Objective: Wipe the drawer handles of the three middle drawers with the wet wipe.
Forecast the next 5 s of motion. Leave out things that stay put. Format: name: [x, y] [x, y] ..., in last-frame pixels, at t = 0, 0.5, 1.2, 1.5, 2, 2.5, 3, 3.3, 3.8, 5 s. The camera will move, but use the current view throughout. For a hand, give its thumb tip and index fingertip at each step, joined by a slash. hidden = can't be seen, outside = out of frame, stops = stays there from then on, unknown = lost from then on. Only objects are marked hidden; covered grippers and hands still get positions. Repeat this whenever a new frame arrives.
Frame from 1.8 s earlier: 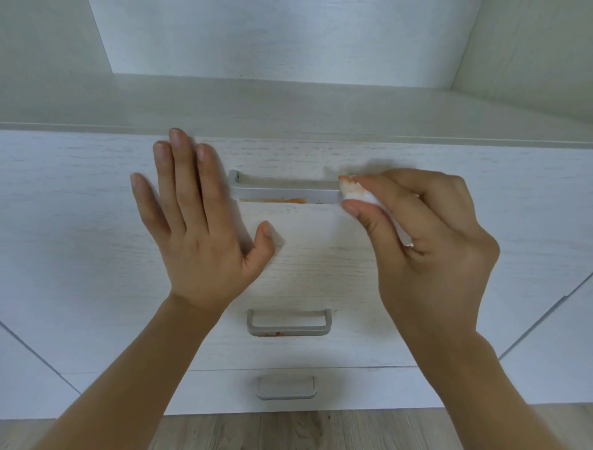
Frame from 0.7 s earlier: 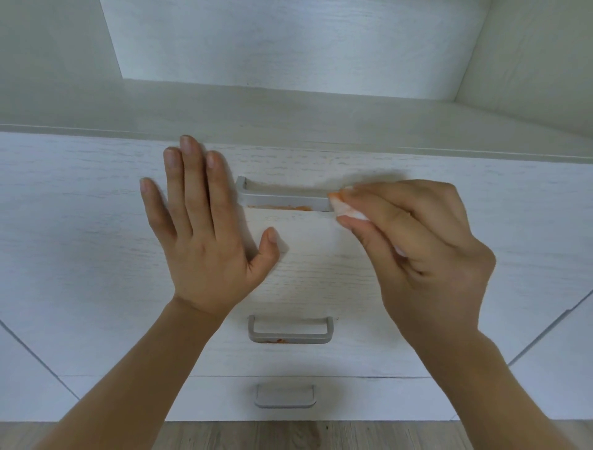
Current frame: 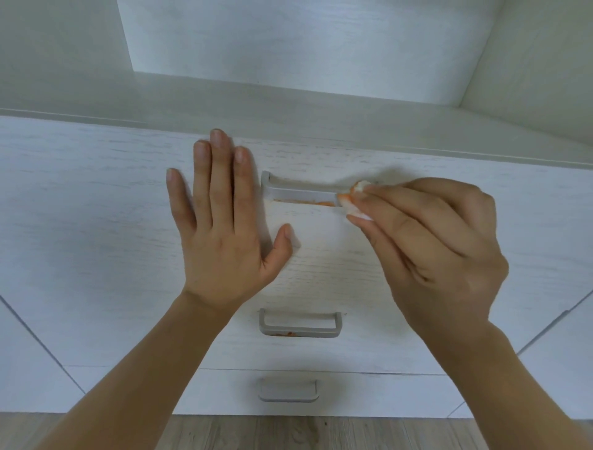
white wet wipe with orange stains: [355, 206] [357, 205] [348, 205] [350, 204] [336, 201] [338, 210] [334, 205] [329, 208] [313, 204] [283, 204]
left hand: [283, 209]/[232, 142] [284, 210]/[230, 143] [280, 224]/[237, 160] [277, 225]/[237, 163] [279, 228]/[239, 166] [266, 241]/[244, 182] [265, 238]/[243, 181] [250, 233]/[244, 181] [254, 239]/[244, 184] [247, 228]/[234, 170]
right hand: [361, 196]/[361, 191] [359, 198]/[356, 193] [346, 198]/[344, 193] [348, 200]/[344, 193] [338, 196]/[334, 187] [324, 200]/[327, 188] [324, 191]/[319, 180] [316, 198]/[314, 187] [309, 195]/[305, 186] [281, 195]/[277, 186]

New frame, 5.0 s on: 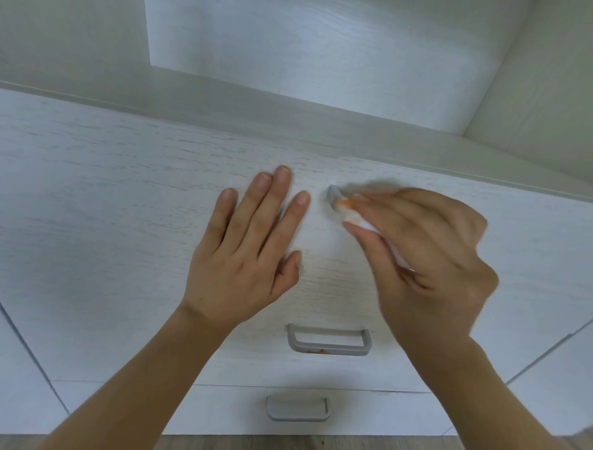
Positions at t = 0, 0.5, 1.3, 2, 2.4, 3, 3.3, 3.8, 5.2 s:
white wet wipe with orange stains: [359, 220] [413, 225] [339, 205] [401, 228] [456, 231] [436, 336] [409, 369] [377, 356] [367, 353]
left hand: [295, 239]/[297, 180] [296, 241]/[298, 183] [296, 242]/[298, 183] [293, 241]/[298, 182] [290, 241]/[296, 184] [280, 338]/[275, 295] [282, 345]/[272, 308] [291, 340]/[274, 306] [290, 336]/[269, 298]
right hand: [357, 211]/[356, 201] [395, 216]/[407, 206] [318, 178]/[333, 182] [391, 215]/[392, 213] [445, 226]/[452, 216] [412, 327]/[412, 316] [385, 360]/[396, 351] [370, 354]/[378, 337] [361, 348]/[371, 346]

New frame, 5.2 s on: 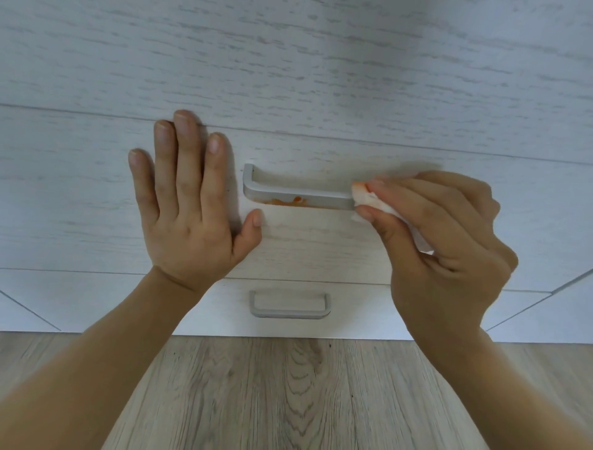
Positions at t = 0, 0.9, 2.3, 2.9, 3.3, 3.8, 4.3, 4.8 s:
white wet wipe with orange stains: [378, 204] [355, 209] [349, 205] [338, 209] [319, 206] [309, 202] [310, 204] [304, 205]
left hand: [258, 196]/[205, 117] [258, 195]/[206, 122] [247, 204]/[212, 131] [253, 205]/[220, 132] [252, 208]/[217, 137] [257, 212]/[218, 142] [246, 218]/[223, 165] [247, 223]/[227, 166]
right hand: [369, 201]/[386, 187] [351, 201]/[355, 189] [328, 191]/[333, 184] [331, 197]/[329, 193] [308, 190]/[305, 187] [313, 192]/[308, 185] [306, 194]/[304, 186] [301, 194]/[300, 185]

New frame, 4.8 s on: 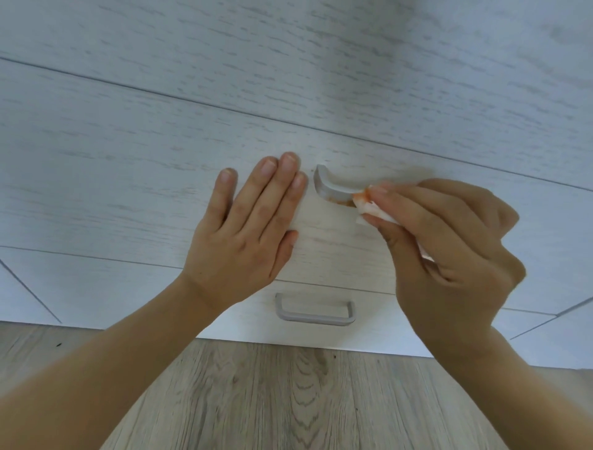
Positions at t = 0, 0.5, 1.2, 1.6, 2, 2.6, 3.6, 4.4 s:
white wet wipe with orange stains: [374, 210] [378, 205] [337, 199] [341, 201] [353, 205] [335, 182] [449, 218] [362, 329]
left hand: [295, 224]/[296, 167] [295, 225]/[295, 169] [295, 227]/[297, 168] [294, 226]/[297, 167] [295, 225]/[298, 167] [292, 225]/[292, 165] [291, 228]/[289, 167] [274, 311]/[275, 266]
right hand: [371, 199]/[373, 190] [371, 196]/[380, 191] [334, 185]/[335, 177] [346, 192]/[344, 188] [335, 195]/[353, 161] [330, 180]/[323, 166] [461, 215]/[461, 198] [363, 331]/[362, 317]

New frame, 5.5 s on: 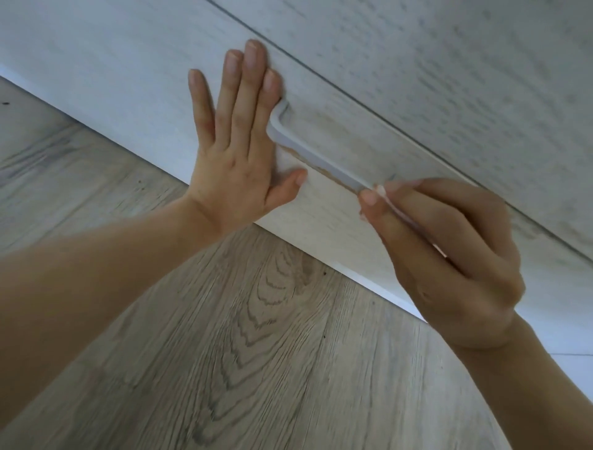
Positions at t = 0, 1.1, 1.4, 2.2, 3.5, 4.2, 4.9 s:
white wet wipe with orange stains: [384, 196] hidden hidden [353, 185] [332, 179] [349, 184] [322, 169]

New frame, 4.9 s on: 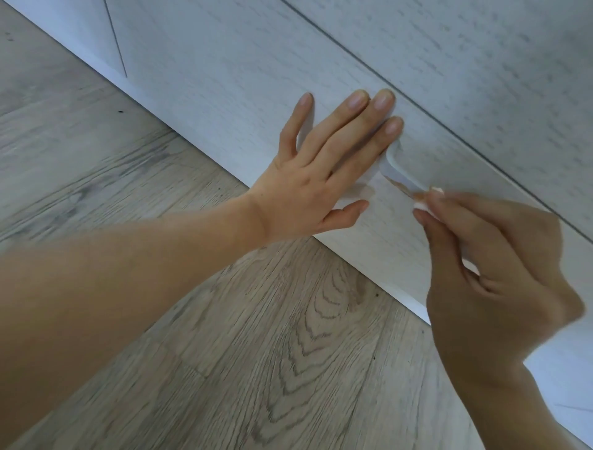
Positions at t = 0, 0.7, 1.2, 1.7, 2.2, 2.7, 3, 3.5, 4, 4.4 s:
white wet wipe with orange stains: [426, 204] [420, 199] [394, 182] [381, 164] [416, 192] [378, 166] [438, 183] [370, 144] [397, 171] [440, 205]
left hand: [372, 182]/[383, 111] [352, 168]/[382, 106] [338, 156]/[382, 111] [348, 155]/[379, 88] [345, 160]/[376, 90] [341, 163]/[373, 97] [340, 162]/[373, 96] [341, 164]/[374, 98] stops
right hand: [433, 200]/[439, 191] [430, 199]/[439, 188] [411, 178]/[411, 176] [395, 171]/[396, 163] [421, 187]/[443, 174] [397, 161]/[391, 164] [416, 143]/[429, 133] [386, 138]/[384, 138] [403, 182]/[400, 181] [442, 213]/[449, 201]

